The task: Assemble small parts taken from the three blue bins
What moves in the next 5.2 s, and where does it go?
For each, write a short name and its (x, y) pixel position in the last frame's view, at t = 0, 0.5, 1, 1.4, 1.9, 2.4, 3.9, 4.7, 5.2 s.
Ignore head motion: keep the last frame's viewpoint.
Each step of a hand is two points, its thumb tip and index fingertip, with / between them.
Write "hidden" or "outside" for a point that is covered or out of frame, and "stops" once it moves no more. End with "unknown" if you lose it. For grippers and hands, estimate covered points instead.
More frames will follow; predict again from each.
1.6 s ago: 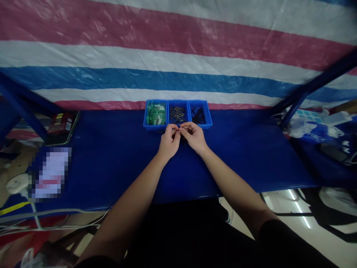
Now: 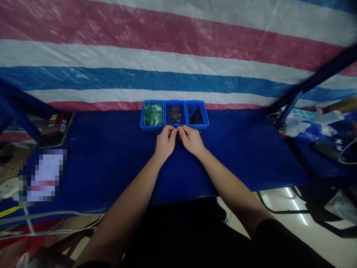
right hand: (178, 129)/(179, 136) (177, 131)/(176, 133) (177, 132)/(175, 131) (178, 132)/(176, 123) (179, 131)/(178, 122) (178, 130)/(177, 126) (178, 129)/(176, 128) (177, 130)/(178, 124) (177, 130)/(177, 128)

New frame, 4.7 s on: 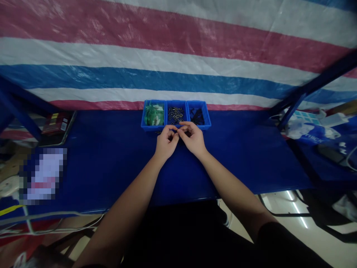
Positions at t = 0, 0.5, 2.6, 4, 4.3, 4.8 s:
left hand: (177, 134)/(177, 131) (174, 129)/(175, 133) (170, 128)/(172, 133) (175, 130)/(175, 134) stops
right hand: (179, 130)/(180, 124) (178, 131)/(178, 128) (181, 136)/(176, 133) (179, 132)/(178, 123) (179, 131)/(180, 130) (178, 133)/(177, 129)

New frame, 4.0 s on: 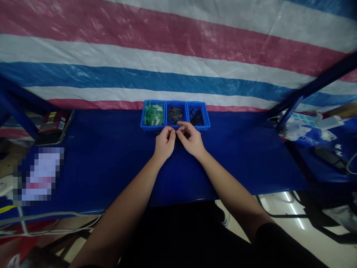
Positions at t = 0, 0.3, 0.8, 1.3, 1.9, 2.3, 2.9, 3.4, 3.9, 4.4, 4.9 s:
right hand: (178, 132)/(177, 124) (178, 132)/(179, 131) (177, 134)/(176, 130) (179, 131)/(177, 134) (179, 131)/(178, 133) (178, 133)/(177, 130) (179, 130)/(179, 136) (178, 130)/(178, 136) (178, 132)/(177, 131) stops

